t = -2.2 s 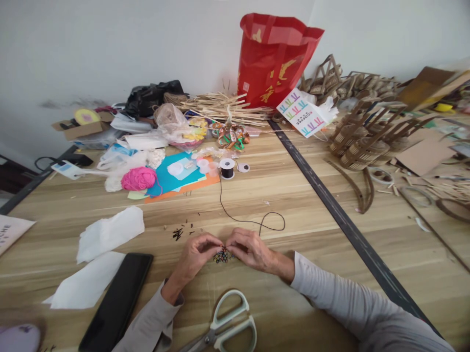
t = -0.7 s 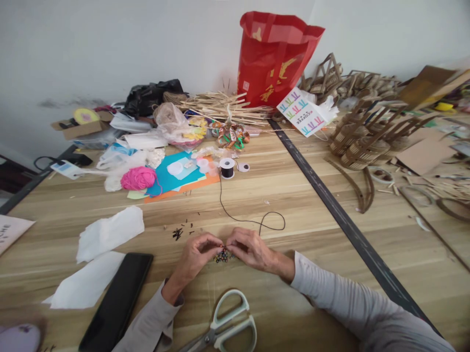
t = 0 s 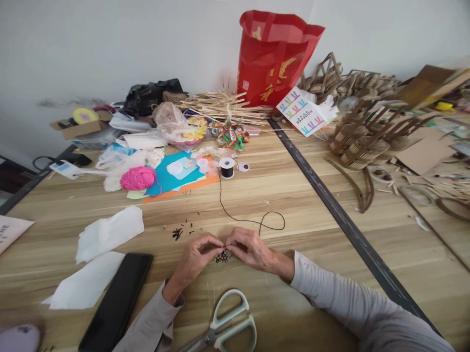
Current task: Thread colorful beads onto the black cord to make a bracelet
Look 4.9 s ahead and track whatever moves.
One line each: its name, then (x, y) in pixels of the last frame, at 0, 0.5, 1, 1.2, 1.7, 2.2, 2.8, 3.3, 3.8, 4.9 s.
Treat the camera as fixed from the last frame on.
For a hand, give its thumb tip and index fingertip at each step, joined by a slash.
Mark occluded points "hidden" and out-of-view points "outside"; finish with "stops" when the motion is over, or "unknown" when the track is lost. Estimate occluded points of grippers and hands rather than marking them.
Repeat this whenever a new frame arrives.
left hand: (223, 250)/(223, 249) (225, 250)/(224, 249) (225, 248)/(225, 247) (225, 249)/(224, 247) (223, 248)/(223, 250) (218, 244)/(217, 248) (219, 252)/(217, 256) (219, 257)/(218, 262) (220, 254)/(219, 260) (225, 249)/(227, 255)
right hand: (228, 248)/(228, 250) (229, 247)/(229, 248) (229, 247)/(230, 249) (229, 248)/(229, 249) (228, 251)/(226, 246) (242, 243)/(243, 244) (252, 256)/(247, 247) (252, 266)/(252, 267) (263, 242)/(262, 247) (226, 255)/(228, 254)

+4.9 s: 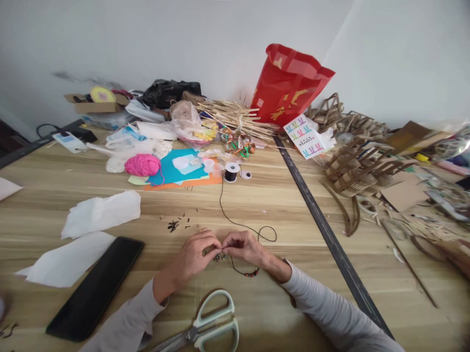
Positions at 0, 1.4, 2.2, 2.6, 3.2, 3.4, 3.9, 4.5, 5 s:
left hand: (221, 247)/(222, 253) (218, 248)/(230, 239) (220, 240)/(229, 241) (225, 234)/(219, 245) (223, 235)/(218, 246) (222, 236)/(217, 245) (222, 237)/(218, 245) (223, 246)/(222, 252) (221, 246)/(221, 252)
right hand: (221, 253)/(223, 252) (228, 233)/(230, 236) (229, 233)/(231, 235) (226, 238)/(227, 240) (224, 241)/(224, 241) (224, 240)/(225, 242) (225, 241)/(225, 242) (229, 237)/(230, 237) (228, 236)/(229, 237)

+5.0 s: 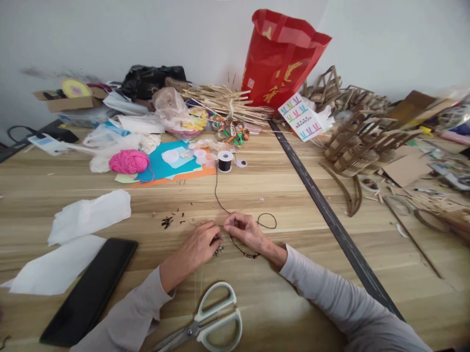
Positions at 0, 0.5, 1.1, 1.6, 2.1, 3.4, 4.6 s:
left hand: (218, 238)/(219, 244) (218, 239)/(219, 246) (217, 237)/(219, 245) (213, 232)/(215, 230) stops
right hand: (224, 228)/(225, 229) (224, 228)/(225, 228) (224, 225)/(226, 228) (221, 232)/(224, 234) (221, 236)/(221, 237) stops

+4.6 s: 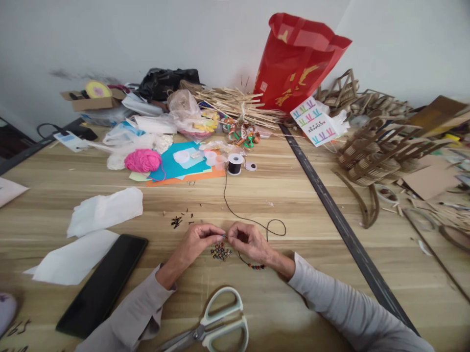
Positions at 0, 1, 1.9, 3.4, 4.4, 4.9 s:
small dark bead: (225, 236) (225, 235) (225, 236) (225, 237) (242, 276) (242, 276)
right hand: (230, 241)/(230, 242) (230, 242)/(231, 243) (230, 242)/(230, 243) (226, 242)/(231, 240) (234, 240)/(243, 247) (225, 244)/(227, 242)

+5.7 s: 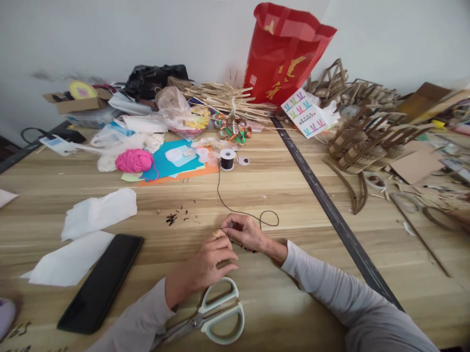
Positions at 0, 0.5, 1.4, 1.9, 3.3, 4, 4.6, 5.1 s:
left hand: (238, 265)/(237, 265) (231, 261)/(229, 269) (220, 241)/(222, 244) (217, 226)/(224, 227) (223, 242)/(227, 245) (223, 237)/(225, 241) (216, 229)/(216, 228) (217, 230)/(217, 229)
right hand: (223, 231)/(224, 231) (223, 230)/(224, 231) (224, 226)/(227, 228) (228, 217)/(230, 221) (227, 219)/(230, 222) (226, 221)/(229, 224) (223, 230)/(227, 232) (223, 234)/(226, 236)

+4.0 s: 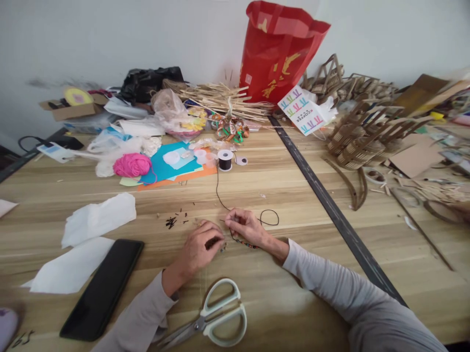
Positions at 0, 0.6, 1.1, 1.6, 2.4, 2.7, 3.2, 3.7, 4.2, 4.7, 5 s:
left hand: (222, 239)/(225, 243) (216, 231)/(216, 230) (217, 232)/(217, 231) stops
right hand: (225, 222)/(228, 225) (222, 231)/(226, 233) (222, 235)/(226, 238) stops

